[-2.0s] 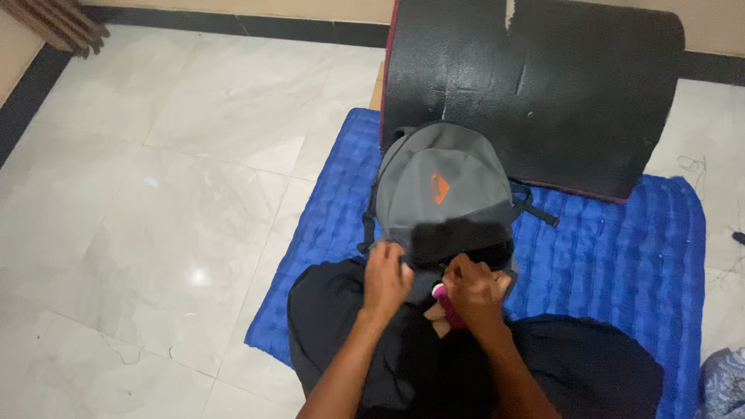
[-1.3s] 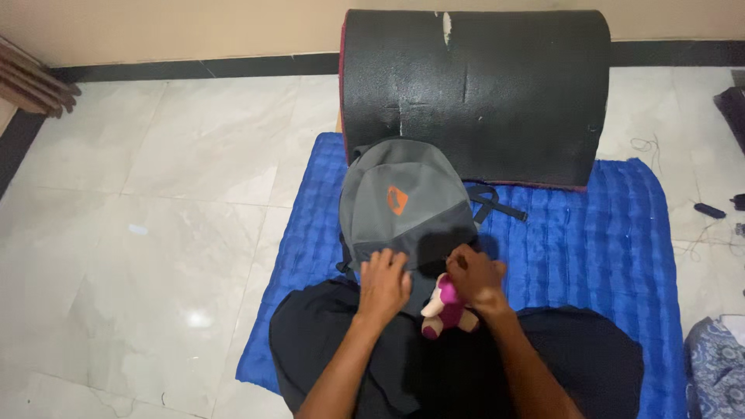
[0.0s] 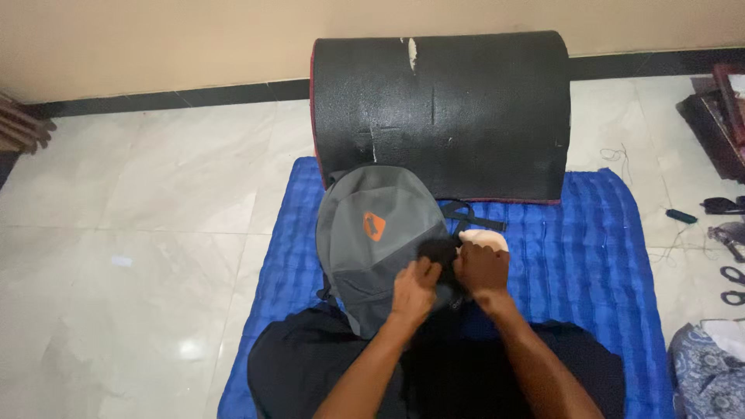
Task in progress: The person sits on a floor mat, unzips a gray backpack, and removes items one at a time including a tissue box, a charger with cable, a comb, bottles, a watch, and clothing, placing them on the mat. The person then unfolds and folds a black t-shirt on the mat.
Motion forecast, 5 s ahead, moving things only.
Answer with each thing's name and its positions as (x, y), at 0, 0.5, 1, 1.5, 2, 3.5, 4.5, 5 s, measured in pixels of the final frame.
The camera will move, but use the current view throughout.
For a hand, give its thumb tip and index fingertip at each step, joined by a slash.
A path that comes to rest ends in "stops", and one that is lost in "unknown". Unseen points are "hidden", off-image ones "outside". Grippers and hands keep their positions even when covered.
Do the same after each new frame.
gray backpack with orange logo: (388, 247) (384, 250) (385, 253) (384, 254) (388, 250) (403, 261) (412, 262) (438, 292)
pink and cream plush toy: (482, 247) (464, 257) (464, 257) (464, 257) (464, 257) (443, 206) (425, 206) (417, 214)
left hand: (436, 278)/(440, 266) (373, 304)/(369, 293) (355, 302)/(350, 291) (353, 299)/(342, 289) (329, 242)/(319, 237) (358, 287)/(344, 278) (351, 267)/(356, 243) (469, 347)/(452, 337)
right hand: (460, 254)/(466, 249) (430, 273)/(426, 261) (447, 264)/(443, 253) (449, 261)/(447, 251) (453, 236)/(454, 235) (429, 221)/(429, 197) (486, 299)/(486, 297) (523, 281)/(519, 250)

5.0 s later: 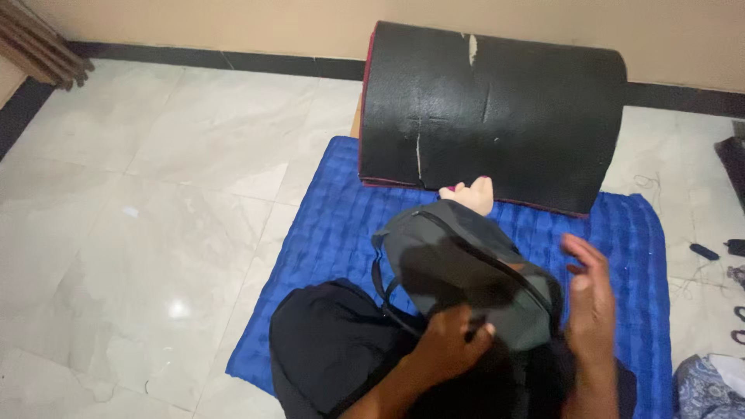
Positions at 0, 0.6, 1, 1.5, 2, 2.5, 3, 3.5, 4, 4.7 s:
gray backpack with orange logo: (468, 277) (473, 291) (454, 281) (448, 278) (468, 277) (479, 239) (467, 253) (468, 255) (481, 260) (475, 256)
pink and cream plush toy: (470, 197) (475, 205) (455, 200) (391, 215) (400, 218) (384, 207) (388, 197) (388, 204) stops
left hand: (493, 331)/(474, 321) (424, 241)/(424, 227) (410, 239)/(412, 241) (375, 251)/(381, 257) (439, 291)/(435, 291) (446, 204)/(454, 198) (407, 248)/(413, 265) (394, 229)/(398, 236) (399, 222)/(398, 230) (383, 234)/(391, 231)
right hand: (566, 273)/(565, 244) (491, 310)/(493, 307) (472, 224)/(475, 232) (518, 214)/(531, 208) (491, 263)/(491, 265) (530, 213)/(523, 199) (497, 267)/(506, 231) (556, 254)/(567, 243) (431, 242)/(433, 220) (385, 238)/(389, 224)

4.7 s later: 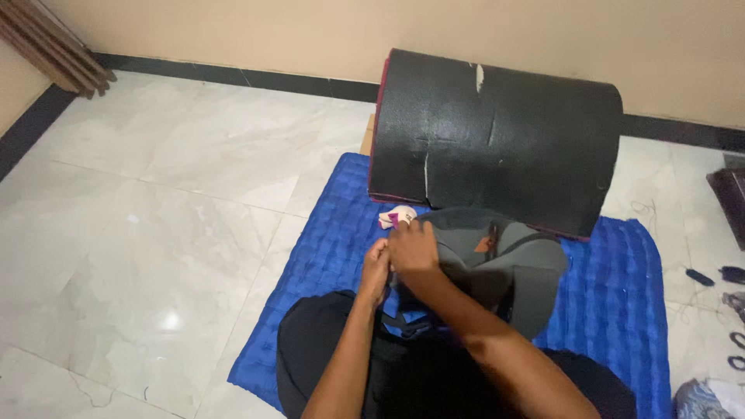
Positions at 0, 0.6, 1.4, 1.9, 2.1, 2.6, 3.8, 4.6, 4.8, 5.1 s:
left hand: (391, 247)/(398, 244) (418, 252)/(416, 246) (433, 244)/(444, 243) (422, 239)/(431, 248) (413, 242)/(424, 246) (411, 236)/(424, 236) (392, 247)/(399, 248) (414, 252)/(410, 243) (419, 252)/(414, 244) (417, 246)/(412, 243)
right hand: (394, 250)/(397, 236) (410, 240)/(420, 230) (431, 236)/(439, 235) (441, 247)/(451, 240) (439, 251)/(449, 236) (448, 230)/(445, 223) (396, 252)/(398, 246) (403, 240)/(407, 241) (406, 238)/(409, 240) (419, 229)/(425, 232)

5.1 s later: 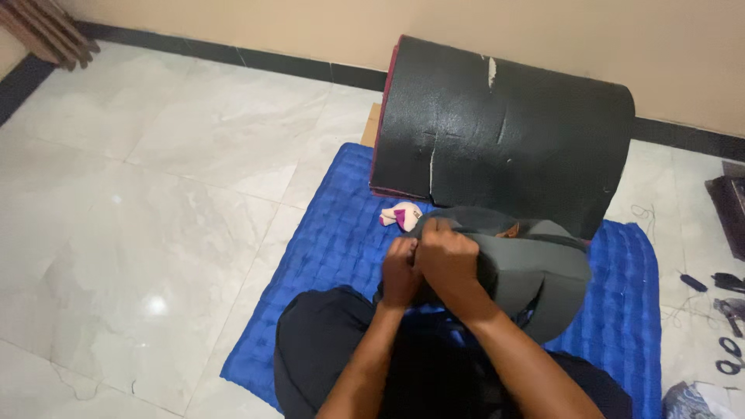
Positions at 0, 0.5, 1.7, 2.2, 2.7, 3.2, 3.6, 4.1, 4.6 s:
gray backpack with orange logo: (495, 274) (493, 273) (498, 276) (501, 281) (502, 284) (504, 289) (500, 288) stops
left hand: (424, 249)/(419, 244) (421, 244)/(430, 241) (420, 241)/(419, 246) (415, 244)/(425, 250) (437, 246)/(449, 246) (454, 257)/(459, 250) (459, 254)/(465, 268) (455, 256)/(466, 258) (453, 254)/(463, 254)
right hand: (429, 232)/(436, 235) (423, 238)/(428, 240) (464, 239)/(465, 233) (428, 243)/(430, 240) (455, 235)/(463, 240) (481, 253)/(492, 260) (471, 263)/(478, 259) (479, 276)/(490, 252) (476, 258)/(483, 258)

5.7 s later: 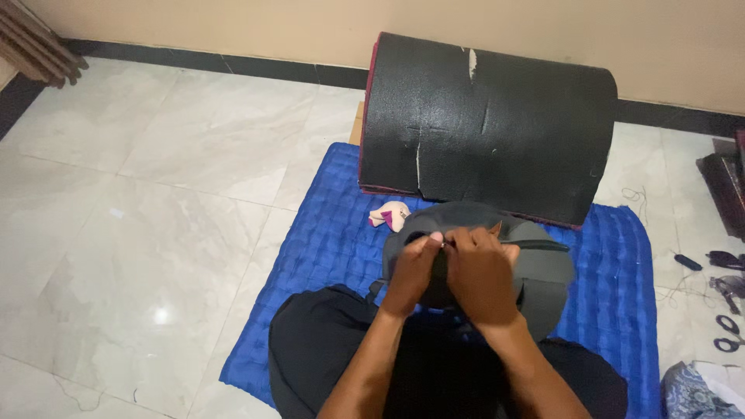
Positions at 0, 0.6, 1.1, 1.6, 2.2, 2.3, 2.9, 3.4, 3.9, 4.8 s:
gray backpack with orange logo: (477, 270) (476, 267) (480, 271) (484, 274) (482, 282) (480, 284) (465, 296) (465, 304) (475, 326) (480, 294)
left hand: (436, 238)/(448, 254) (441, 230)/(458, 240) (446, 232)/(460, 239) (528, 254)/(515, 264) (531, 287)/(510, 306) (527, 287)/(512, 302) (510, 310)/(504, 333) (505, 304)/(501, 298) (439, 301)/(432, 289) (443, 204)/(441, 197)
right hand: (449, 243)/(450, 238) (492, 240)/(496, 247) (555, 248)/(556, 250) (536, 266)/(537, 267) (540, 289)/(541, 288) (532, 299)/(533, 297) (545, 294)/(542, 296) (529, 283)/(530, 279) (530, 312)/(524, 306) (475, 289)/(463, 254)

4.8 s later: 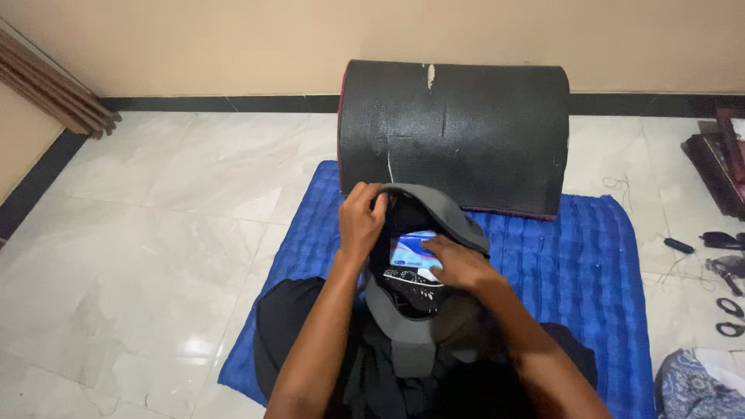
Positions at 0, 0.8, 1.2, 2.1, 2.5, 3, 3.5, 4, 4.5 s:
gray backpack with orange logo: (425, 274) (428, 266) (431, 268) (405, 256) (415, 263) (408, 264) (417, 252) (408, 249) (395, 263)
blue Tessa tissue pack: (416, 251) (408, 239) (404, 227) (306, 192) (334, 220) (308, 215) stops
white charger with cable: (428, 275) (428, 275) (428, 275) (428, 275) (428, 275) (428, 275) (434, 253) (439, 254) (434, 230)
left hand: (384, 194)/(382, 188) (387, 210)/(390, 187) (385, 206)/(385, 184) (277, 191)/(307, 182) (322, 213)/(338, 216) (367, 228)/(368, 201) (380, 206)/(378, 203) (379, 201)/(376, 181) (402, 245)/(410, 203)
right hand: (433, 274)/(423, 243) (436, 265)/(439, 224) (458, 254)/(445, 207) (411, 222)/(410, 173) (446, 212)/(431, 184) (435, 215)/(443, 188) (432, 260)/(424, 239) (437, 262)/(428, 239) (422, 243)/(398, 210)

